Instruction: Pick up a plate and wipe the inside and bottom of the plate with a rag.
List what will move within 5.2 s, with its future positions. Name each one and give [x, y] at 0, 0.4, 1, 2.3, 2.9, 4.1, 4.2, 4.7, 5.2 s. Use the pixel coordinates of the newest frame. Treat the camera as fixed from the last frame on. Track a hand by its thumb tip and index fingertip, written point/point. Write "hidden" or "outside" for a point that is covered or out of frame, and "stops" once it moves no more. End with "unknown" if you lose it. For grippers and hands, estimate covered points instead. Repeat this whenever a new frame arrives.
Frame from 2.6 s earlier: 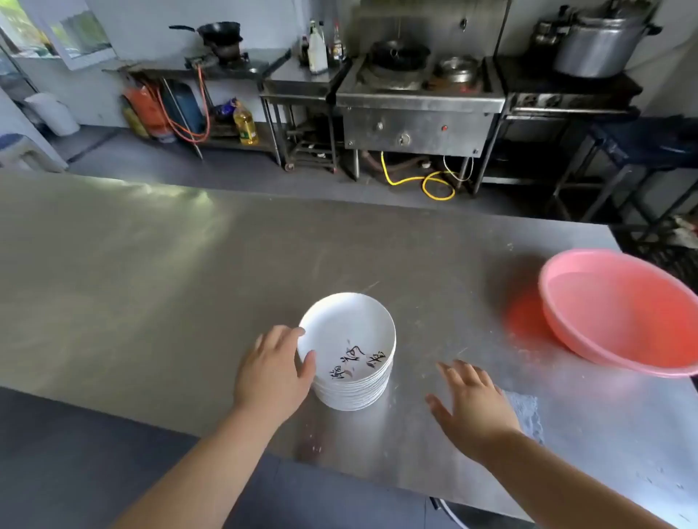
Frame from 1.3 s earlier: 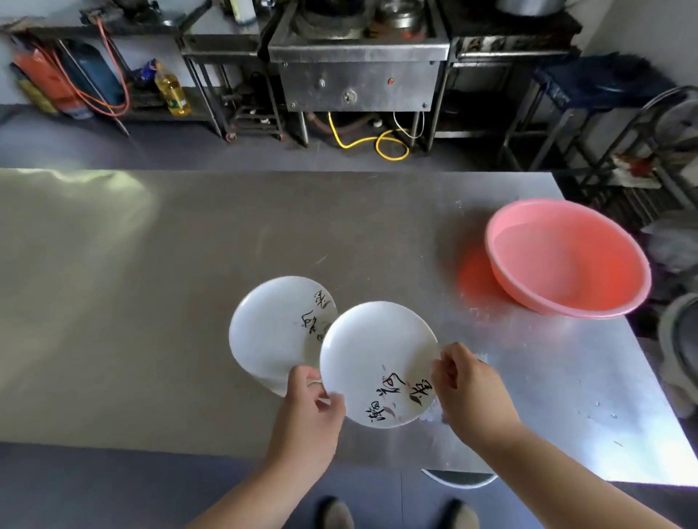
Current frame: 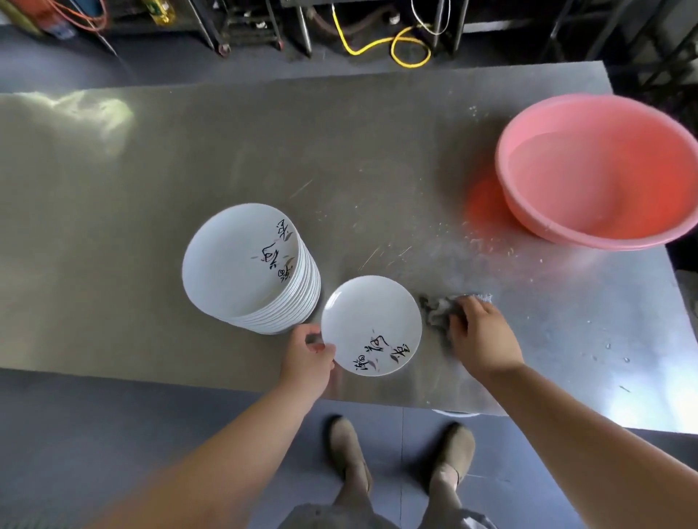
white plate with black calligraphy: [372, 325] [399, 328] [406, 325] [403, 337] [402, 331] [403, 324] [406, 326] [406, 332] [408, 321]
gray rag: [447, 311] [417, 301] [402, 308] [424, 296] [440, 294] [478, 321] [479, 344] [480, 347] [477, 321]
left hand: [328, 346]/[323, 332] [356, 346]/[353, 333] [357, 343]/[363, 322] [352, 336]/[365, 317] [355, 342]/[366, 326] [374, 362]/[370, 343] [374, 363]/[371, 344] [388, 370]/[381, 374] [382, 355]/[381, 323]
right hand: [457, 318]/[453, 313] [431, 309]/[429, 299] [377, 363]/[377, 314] [410, 356]/[411, 301] [405, 346]/[412, 297] [416, 363]/[435, 314] [419, 389]/[436, 337] [425, 393]/[437, 337] [423, 361]/[433, 313]

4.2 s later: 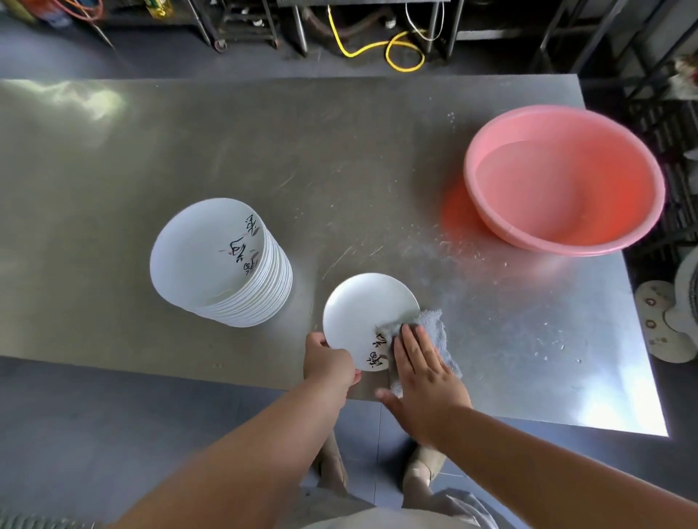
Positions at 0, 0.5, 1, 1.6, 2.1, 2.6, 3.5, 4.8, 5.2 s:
white plate with black calligraphy: [371, 322] [371, 327] [373, 316] [370, 322] [377, 317] [374, 318] [383, 309] [446, 215] [474, 257]
gray rag: [420, 337] [418, 336] [419, 313] [417, 336] [413, 343] [407, 351] [426, 346] [450, 112] [442, 138]
left hand: [338, 356]/[337, 338] [351, 364]/[345, 367] [347, 349]/[348, 318] [364, 370]/[350, 343] [353, 365]/[354, 339] [367, 374]/[362, 351] [324, 291]/[340, 309] [371, 216]/[378, 171] [412, 224]/[439, 158]
right hand: [377, 382]/[400, 333] [382, 386]/[400, 333] [384, 356]/[398, 310] [377, 386]/[395, 334] [372, 398]/[389, 345] [401, 423]/[385, 372] [445, 301]/[426, 302] [372, 320]/[393, 122] [427, 155]/[377, 22]

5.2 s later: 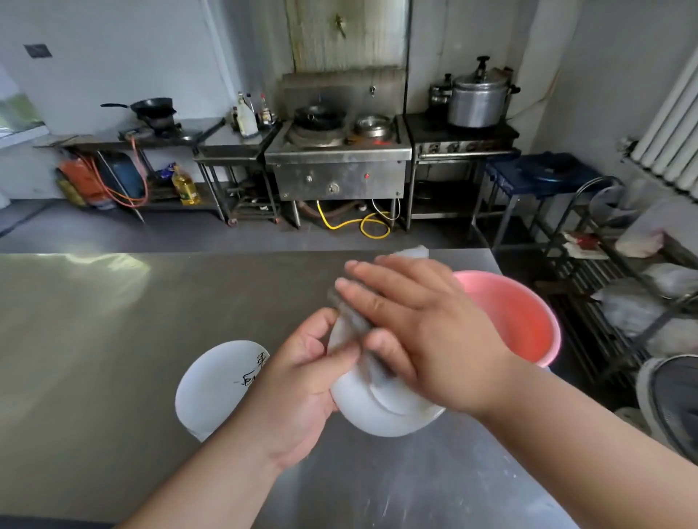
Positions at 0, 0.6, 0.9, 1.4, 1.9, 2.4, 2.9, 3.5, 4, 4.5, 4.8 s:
white plate with black calligraphy: [390, 360] [392, 317] [412, 313] [405, 305] [403, 305] [404, 277] [394, 286] [427, 265] [538, 342] [541, 456] [525, 442]
gray rag: [371, 316] [415, 295] [424, 280] [436, 296] [433, 283] [446, 292] [429, 303] [468, 284] [569, 320] [639, 517] [587, 486]
left hand: [364, 347]/[374, 321] [338, 316]/[352, 295] [350, 314]/[362, 289] [347, 312]/[355, 283] [341, 302]/[363, 274] [366, 306]/[382, 269] [343, 285]/[374, 267] [391, 284]/[426, 281] [468, 329]/[505, 325] [491, 413]/[496, 418] [472, 418]/[454, 414]
right hand: [363, 324]/[348, 278] [427, 299]/[427, 250] [439, 278]/[439, 225] [442, 307]/[456, 247] [442, 295]/[439, 239] [438, 301]/[469, 247] [417, 334]/[442, 270] [416, 341]/[410, 285] [573, 312]/[553, 284] [590, 438]/[602, 484] [566, 444]/[567, 448]

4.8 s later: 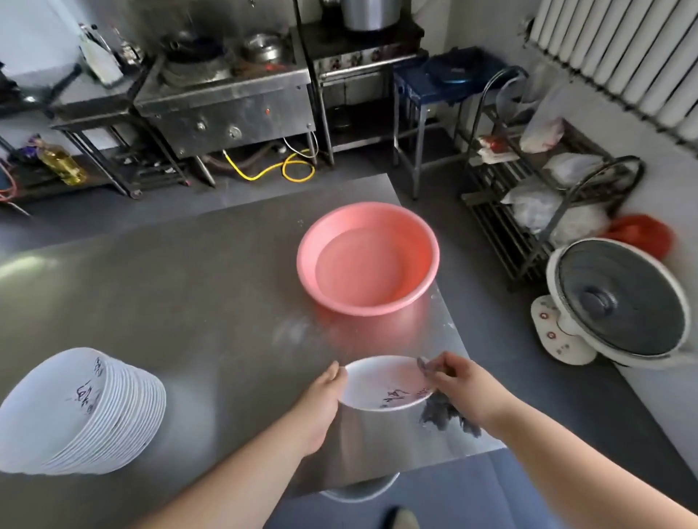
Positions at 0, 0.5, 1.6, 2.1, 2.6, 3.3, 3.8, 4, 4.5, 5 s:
white plate with black calligraphy: [385, 383] [380, 392] [351, 389] stops
white plate with black calligraphy: [50, 410] [50, 410] [70, 403] [80, 402] [169, 380] [247, 412] stops
gray rag: [445, 409] [436, 398] [135, 396] [124, 392] [208, 411] [301, 420] [255, 413] [258, 394] [258, 386] [254, 387]
left hand: [343, 368]/[335, 364] [339, 393]/[340, 371] outside outside [96, 401]/[78, 398] [207, 446]/[202, 418] [222, 457]/[204, 409] [227, 461]/[209, 410] [226, 457]/[208, 408] [221, 454]/[207, 404]
right hand: [428, 373]/[429, 376] [430, 377]/[428, 373] [105, 370]/[119, 373] [107, 377]/[123, 369] [201, 367]/[204, 370] [294, 381]/[293, 393] [223, 473]/[245, 417] [223, 438]/[250, 385] [235, 434]/[253, 383] [242, 435]/[249, 386]

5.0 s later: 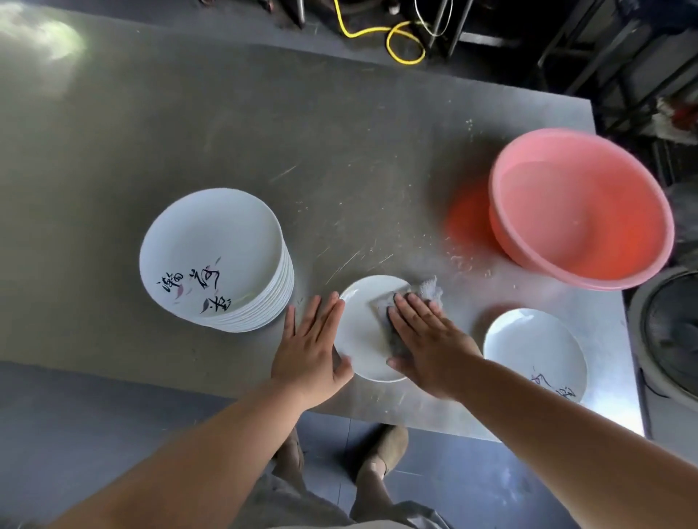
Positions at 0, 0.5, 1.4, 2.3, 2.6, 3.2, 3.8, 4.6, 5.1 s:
white plate with black calligraphy: [380, 327] [380, 327] [383, 323] [375, 316] [371, 321] [364, 344] [370, 337] [373, 334] [372, 332]
gray rag: [406, 309] [406, 299] [413, 350] [403, 305] [408, 351] [404, 326] [412, 320] [427, 354] [422, 347]
left hand: [345, 358]/[337, 302] [346, 355]/[335, 300] [349, 355]/[336, 299] [351, 344]/[353, 298] [353, 358]/[346, 310] [353, 389]/[339, 355] [341, 369]/[342, 326] [345, 367]/[351, 325] [355, 371]/[346, 332]
right hand: [389, 356]/[393, 303] [376, 335]/[394, 287] [383, 384]/[407, 337] [384, 347]/[396, 296] [369, 398]/[390, 343] [383, 371]/[393, 317] [394, 360]/[402, 313] [385, 394]/[406, 344] [382, 384]/[404, 335]

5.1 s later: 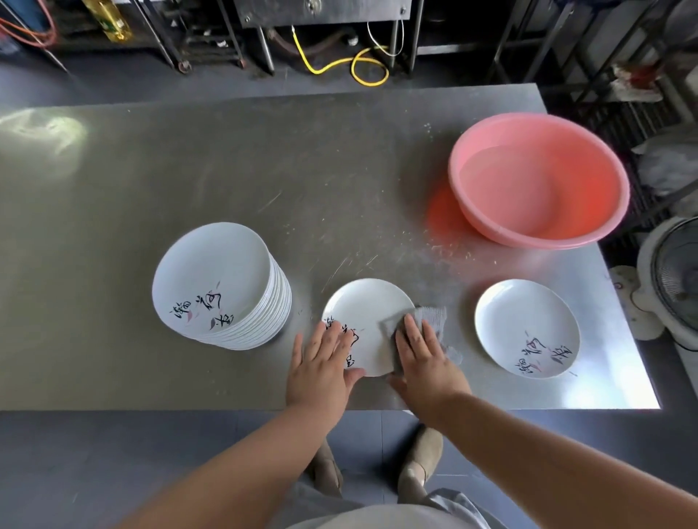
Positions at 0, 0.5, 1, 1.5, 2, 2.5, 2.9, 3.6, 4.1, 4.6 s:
white plate with black calligraphy: [369, 327] [369, 330] [374, 288] [384, 210] [389, 127] [417, 92] [509, 126] [464, 96] [433, 91] [455, 66]
gray rag: [418, 333] [430, 363] [425, 310] [456, 181] [473, 81] [499, 22] outside outside [551, 84] [522, 117]
left hand: [359, 365]/[346, 332] [321, 329]/[321, 342] [295, 263]/[327, 276] [321, 199]/[334, 167] [303, 115]/[327, 75] [307, 80]/[336, 21] [463, 83]/outside [344, 42]/outside [293, 57]/[335, 2] [325, 53]/outside
right hand: [387, 374]/[399, 325] [420, 314]/[427, 334] [450, 255]/[430, 264] [434, 249]/[448, 146] [411, 246]/[444, 106] [426, 208]/[481, 37] outside [544, 102]/outside [461, 201]/[500, 69] [501, 148]/outside

